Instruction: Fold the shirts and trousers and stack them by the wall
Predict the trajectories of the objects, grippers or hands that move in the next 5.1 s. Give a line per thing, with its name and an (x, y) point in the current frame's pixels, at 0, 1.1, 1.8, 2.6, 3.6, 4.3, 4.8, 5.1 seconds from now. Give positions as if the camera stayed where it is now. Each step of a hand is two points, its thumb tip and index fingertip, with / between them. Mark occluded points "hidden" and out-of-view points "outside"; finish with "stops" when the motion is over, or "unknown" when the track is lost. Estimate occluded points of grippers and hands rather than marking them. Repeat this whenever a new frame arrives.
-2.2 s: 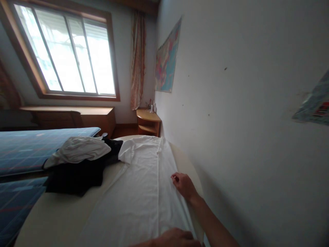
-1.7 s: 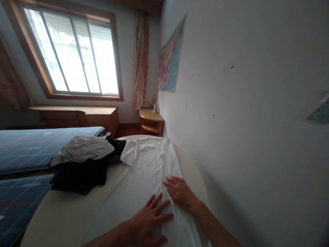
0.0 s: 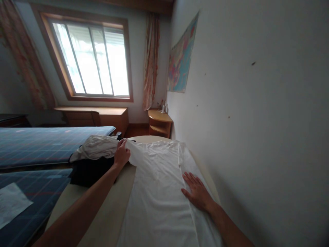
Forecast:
white T-shirt: (163, 187) (162, 186) (160, 183) (161, 183) (161, 176) (161, 179) (161, 181) (162, 181)
left hand: (128, 150)/(128, 140) (138, 175)/(142, 165) (137, 172)/(140, 167) (135, 171)/(139, 169) (137, 170)/(140, 168) (136, 167)/(138, 169) stops
right hand: (182, 189)/(182, 175) (176, 172)/(176, 171) (169, 150)/(170, 150) (148, 169)/(150, 170) (146, 147)/(144, 143) (147, 156)/(152, 151) (146, 159)/(151, 152) (151, 159)/(152, 154)

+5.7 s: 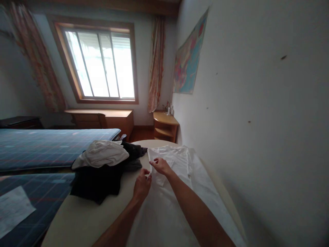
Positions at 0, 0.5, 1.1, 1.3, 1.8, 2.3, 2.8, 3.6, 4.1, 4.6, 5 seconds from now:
white T-shirt: (169, 196) (174, 196) (186, 198) (186, 199) (171, 193) (169, 199) (172, 208) (177, 210) (177, 210) (174, 203) (173, 201)
left hand: (150, 176)/(150, 174) (161, 180)/(161, 179) (180, 208)/(178, 188) (174, 205)/(175, 187) (159, 186)/(162, 175) (142, 211)/(145, 197) outside (146, 201)/(154, 200) (148, 201)/(153, 197) (151, 217)/(158, 208) (153, 240)/(163, 214)
right hand: (151, 162)/(154, 161) (159, 158)/(158, 159) (183, 174)/(184, 167) (181, 179)/(183, 169) (169, 170)/(171, 163) (169, 182)/(168, 173) (171, 186)/(167, 185) outside outside (169, 228)/(171, 229) (174, 214)/(175, 215)

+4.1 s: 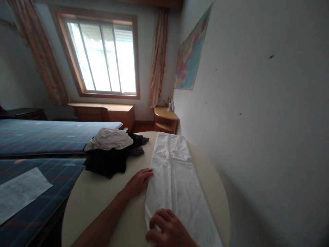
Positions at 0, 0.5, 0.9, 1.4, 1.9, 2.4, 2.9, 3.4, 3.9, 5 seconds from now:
white T-shirt: (175, 184) (172, 178) (172, 177) (172, 176) (172, 177) (171, 176) (171, 178) (172, 178) (171, 180) (171, 175)
left hand: (150, 177)/(155, 175) (153, 189)/(159, 182) (155, 204)/(163, 186) (157, 209)/(166, 188) (157, 202)/(160, 177) (155, 195)/(160, 177) (155, 230)/(171, 197) outside/(183, 242) (164, 178)/(166, 169) (167, 181)/(167, 171)
right hand: outside/(147, 239) (168, 195)/(169, 196) (172, 187)/(172, 188) (170, 193)/(168, 185) (169, 205)/(166, 188) (167, 210)/(163, 190) (172, 213)/(168, 204) (179, 220)/(168, 198) (174, 166)/(172, 164) (174, 161)/(174, 158)

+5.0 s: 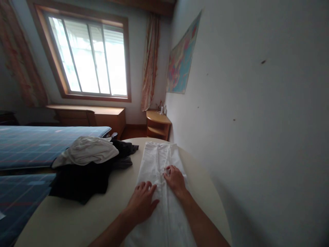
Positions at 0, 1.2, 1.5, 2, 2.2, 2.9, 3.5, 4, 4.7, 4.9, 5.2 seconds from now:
left hand: (157, 200)/(158, 187) (164, 168)/(166, 167) (165, 168)/(165, 169) (164, 165)/(164, 165) (163, 167)/(164, 166) (159, 167)/(160, 168) (161, 174)/(162, 174) (153, 172)/(152, 165) (158, 182)/(157, 171) (160, 184)/(159, 171) (161, 184)/(159, 171)
right hand: (165, 172)/(166, 169) (171, 176)/(172, 170) (172, 174)/(172, 170) (180, 168)/(181, 163) (178, 168)/(178, 163) (166, 173)/(165, 175) (158, 199)/(163, 198) (163, 208)/(164, 203) (169, 172)/(166, 168) (168, 169)/(163, 168) (166, 166)/(163, 167)

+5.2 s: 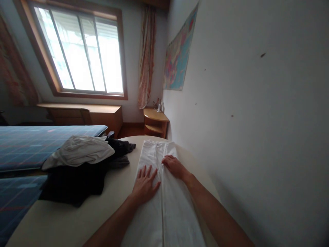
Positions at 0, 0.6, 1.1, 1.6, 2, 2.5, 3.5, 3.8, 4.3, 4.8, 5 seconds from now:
white T-shirt: (163, 189) (165, 187) (164, 185) (163, 183) (162, 183) (161, 186) (158, 187) (159, 188) (157, 194) (157, 199) (157, 201)
left hand: (159, 183)/(157, 169) (163, 195)/(167, 180) (163, 201)/(168, 184) (164, 202)/(170, 182) (164, 202)/(169, 182) (166, 200)/(168, 180) (161, 179)/(162, 166) (161, 179)/(160, 169) (155, 195)/(156, 180) (153, 216)/(154, 212) outside
right hand: (164, 164)/(161, 165) (162, 166)/(161, 159) (165, 154)/(165, 150) (162, 152)/(163, 147) (161, 153)/(165, 148) (165, 163)/(163, 159) (166, 165)/(166, 159) (164, 167)/(167, 159) (160, 188)/(159, 176) (159, 206)/(157, 191) (163, 237)/(158, 213)

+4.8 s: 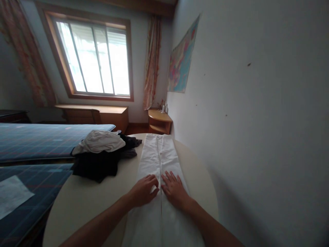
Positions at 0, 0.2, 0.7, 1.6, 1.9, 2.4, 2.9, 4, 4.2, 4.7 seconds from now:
white T-shirt: (160, 181) (160, 181) (161, 183) (160, 169) (159, 168) (159, 189) (159, 193) (160, 194) (160, 190) (161, 184)
left hand: (157, 191)/(158, 189) (151, 237)/(154, 226) (152, 246)/(155, 242) (143, 171)/(144, 166) (145, 190)/(148, 182) (137, 229)/(141, 227) (148, 201)/(152, 194) (140, 216)/(144, 210) (145, 191)/(150, 185) (154, 165)/(155, 154)
right hand: (162, 187)/(161, 177) (164, 206)/(160, 191) (167, 244)/(159, 231) (164, 167)/(162, 159) (169, 194)/(165, 185) (179, 235)/(174, 231) (166, 199)/(166, 194) (175, 210)/(173, 211) (177, 192)/(175, 193) (170, 161)/(169, 154)

